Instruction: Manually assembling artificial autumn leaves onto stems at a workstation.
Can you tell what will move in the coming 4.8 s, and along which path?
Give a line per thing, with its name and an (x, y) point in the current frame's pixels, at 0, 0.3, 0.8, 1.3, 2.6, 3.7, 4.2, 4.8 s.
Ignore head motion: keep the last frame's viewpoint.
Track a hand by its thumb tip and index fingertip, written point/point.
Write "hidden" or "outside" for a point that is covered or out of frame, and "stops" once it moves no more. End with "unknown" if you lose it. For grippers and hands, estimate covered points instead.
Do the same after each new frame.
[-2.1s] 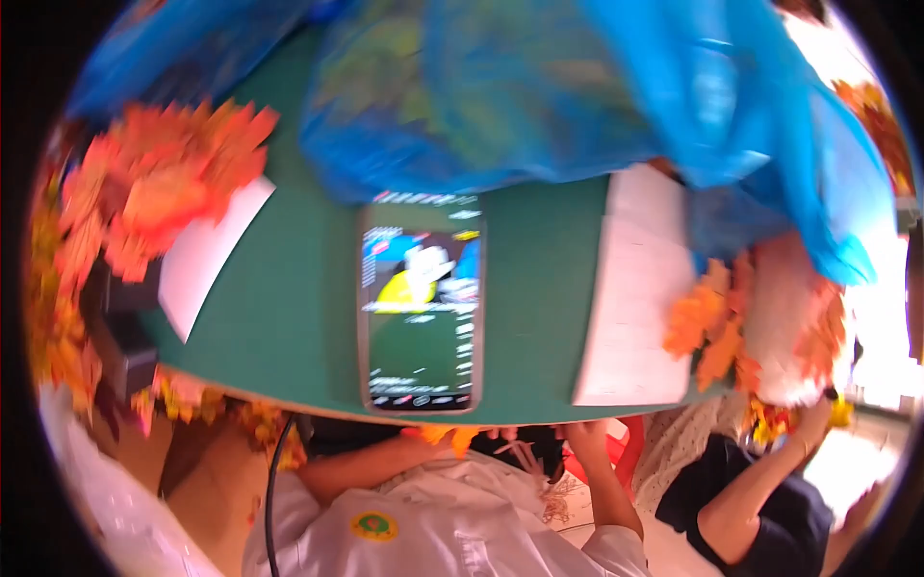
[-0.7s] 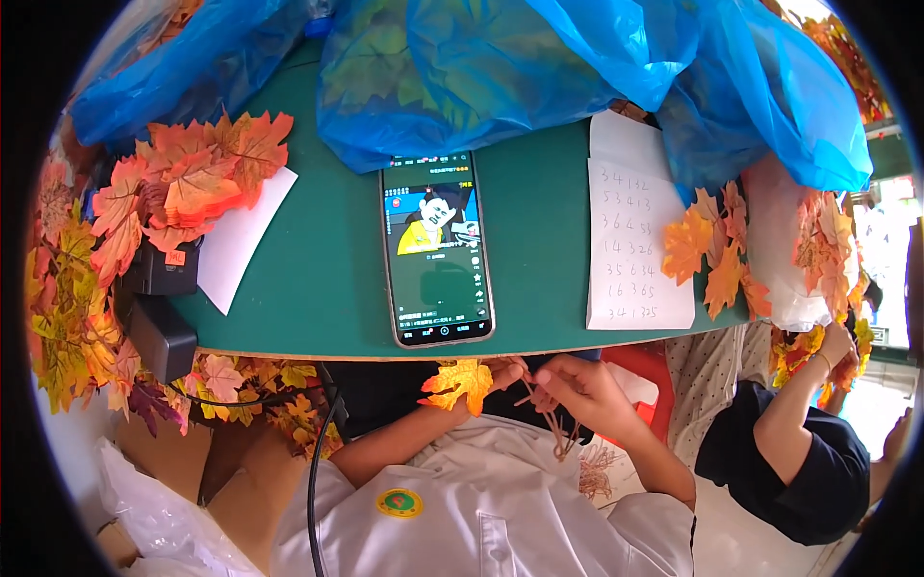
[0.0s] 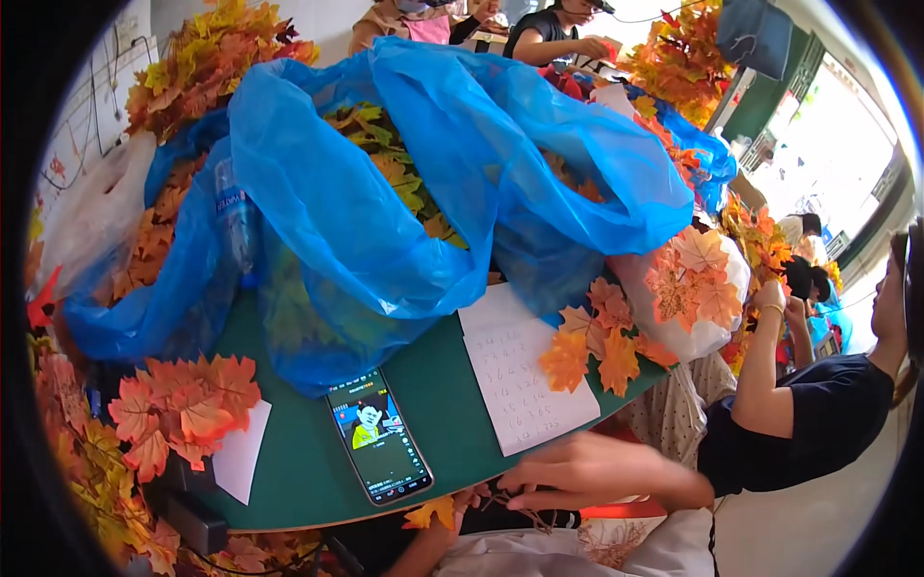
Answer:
brown branched stem with yellow leaf: (508, 505) (506, 507) (505, 510) (505, 516) (504, 517) (517, 524) (504, 512) (505, 512)
red and maroon leaf sprig: hidden hidden hidden hidden (682, 175) (490, 496) (511, 430) (476, 430)
right hand: (522, 502)/(517, 487) (647, 85)/(619, 89) (390, 129)/(395, 125) (540, 126)/(551, 136) (696, 171)/(705, 177) (588, 458)/(568, 440) (574, 437)/(568, 418) (504, 458)/(504, 435)

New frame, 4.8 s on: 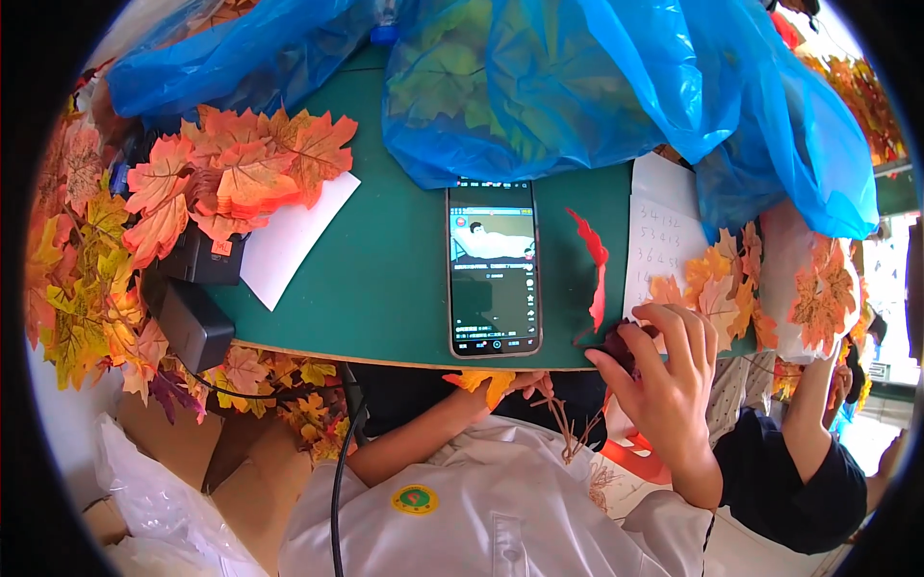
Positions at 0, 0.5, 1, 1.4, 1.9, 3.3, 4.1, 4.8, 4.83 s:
brown branched stem with yellow leaf: (554, 408) (556, 411) (554, 414) (553, 411) (559, 411) (560, 419) (563, 419) (564, 427) (566, 427)
red and maroon leaf sprig: (603, 310) (612, 308) (587, 459) (581, 427) (583, 405) (586, 401) (590, 401) (579, 397) (580, 397)
left hand: (545, 370)/(548, 374) (537, 373)/(547, 375) (539, 379)/(546, 381) (550, 383)/(550, 381) (545, 379)/(551, 380) (528, 381)/(537, 383) stops
right hand: (614, 356)/(635, 330) (609, 360)/(610, 345) (575, 450)/(580, 450) (583, 398)/(573, 378) (569, 399)/(568, 382) (564, 398)/(563, 380) (565, 399)/(563, 384) (575, 395)/(571, 382) (575, 396)/(571, 383)

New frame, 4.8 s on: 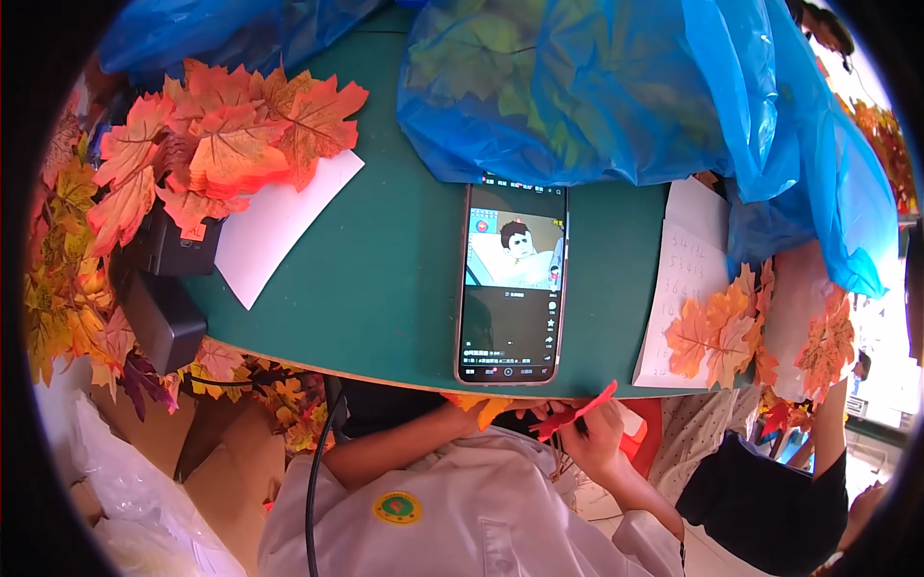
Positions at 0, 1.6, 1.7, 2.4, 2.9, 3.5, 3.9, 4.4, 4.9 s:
red and maroon leaf sprig: (575, 415) (583, 419) (584, 418) (570, 406) (575, 409) (575, 410) (575, 410) (571, 409) (529, 415)
left hand: (518, 391)/(530, 393) (520, 382)/(534, 385) (522, 382)/(536, 386) (525, 386)/(535, 392) (513, 394)/(522, 375) (521, 387)/(535, 382) (520, 377)/(536, 386) (514, 369)/(540, 385) (520, 376)/(544, 390)
right hand: (569, 413)/(567, 401) (561, 417)/(561, 402) (561, 416)/(561, 400) (552, 405)/(552, 401) (551, 408)/(551, 398) (556, 404)/(557, 399) (555, 405)/(558, 399) (569, 414)/(567, 397) (593, 398)/(596, 376)

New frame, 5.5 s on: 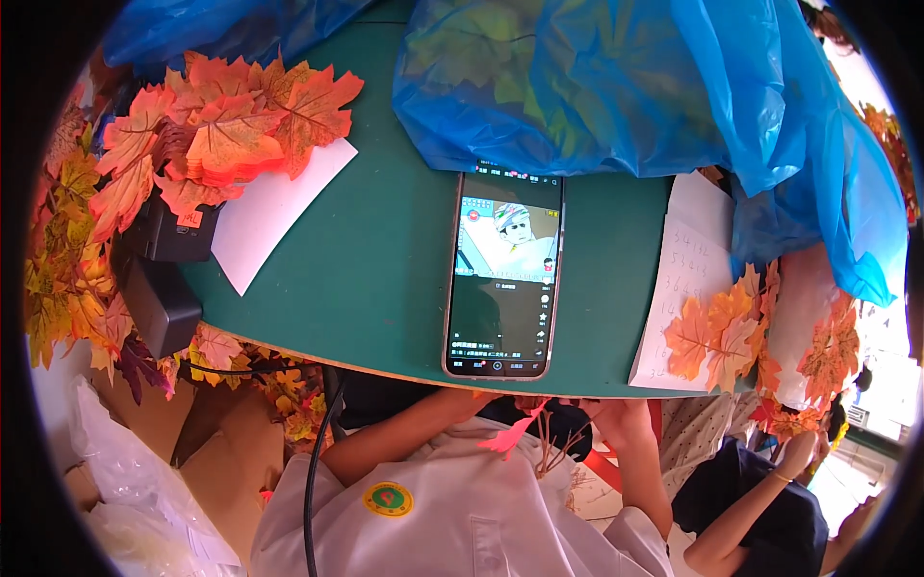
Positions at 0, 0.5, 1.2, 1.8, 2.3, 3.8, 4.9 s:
brown branched stem with yellow leaf: (544, 436) (549, 436) (542, 431) (540, 430) (545, 431) (568, 435) (551, 406)
red and maroon leaf sprig: (515, 431) (531, 429) (495, 408) (492, 410) (492, 411) (506, 405) (582, 412)
left hand: (521, 380)/(542, 379) (520, 376)/(540, 375) (525, 370)/(542, 369) (519, 371)/(535, 369) (523, 367)/(537, 365) (516, 369)/(525, 371) (554, 397)/(560, 394)
right hand: (619, 375)/(596, 362) (596, 393)/(601, 364) (583, 394)/(592, 373) (585, 398)/(590, 369) (597, 381)/(602, 358) (559, 407)/(560, 394) (581, 411)/(578, 398)

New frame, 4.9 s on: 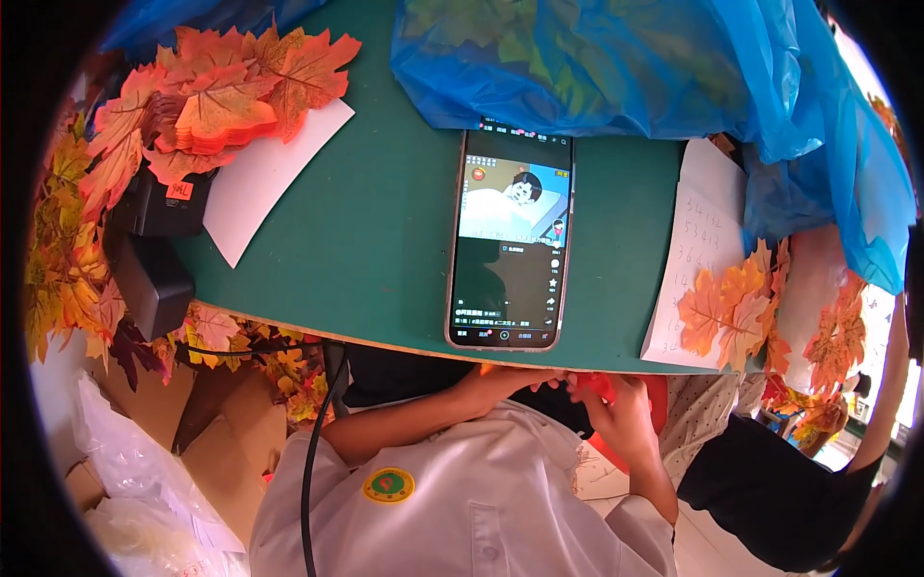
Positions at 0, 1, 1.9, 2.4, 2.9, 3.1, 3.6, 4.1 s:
brown branched stem with yellow leaf: (557, 381) (556, 380) (551, 383) (548, 380) (542, 380) (539, 384) (536, 373) (551, 378)
red and maroon leaf sprig: (589, 387) (578, 386) (577, 387) (575, 387) (570, 384) (562, 384) hidden hidden
left hand: (560, 371)/(566, 368) (555, 371)/(559, 367) (557, 366)/(554, 376) (553, 367)/(553, 378) (545, 363)/(545, 380) (548, 366)/(542, 380) (542, 352)/(545, 372) (533, 349)/(538, 365)
right hand: (588, 385)/(585, 372) (569, 384)/(569, 373) (561, 390)/(557, 393) (557, 393)/(560, 398) (546, 394)/(549, 393) (544, 392)/(543, 383) (548, 385)/(543, 384) (569, 379)/(561, 372)

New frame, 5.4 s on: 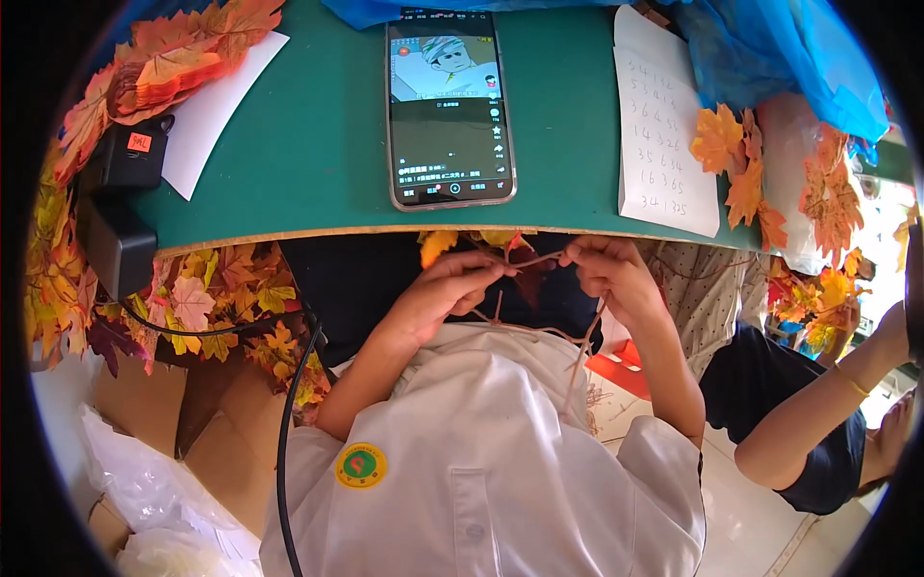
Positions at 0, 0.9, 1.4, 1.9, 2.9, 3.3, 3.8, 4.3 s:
brown branched stem with yellow leaf: (534, 263) (564, 262) (549, 299) (543, 305) (547, 289) (541, 298) stops
red and maroon leaf sprig: (530, 274) (548, 275) (551, 274) (544, 271) (537, 300) (563, 259) (572, 269) (573, 273)
left hand: (497, 264)/(512, 270) (218, 261)/(197, 252) (498, 305)/(519, 329) (512, 274)/(525, 272) (545, 256)/(555, 260) (540, 276)/(548, 279) (546, 301)/(542, 301) (551, 294)/(545, 308)
right hand: (582, 249)/(574, 251) (596, 268)/(583, 270) (581, 303)/(565, 305) (578, 315)/(564, 314) (561, 300)/(553, 297) (559, 295)/(562, 272) (556, 307)/(555, 297) (557, 312)/(560, 312)

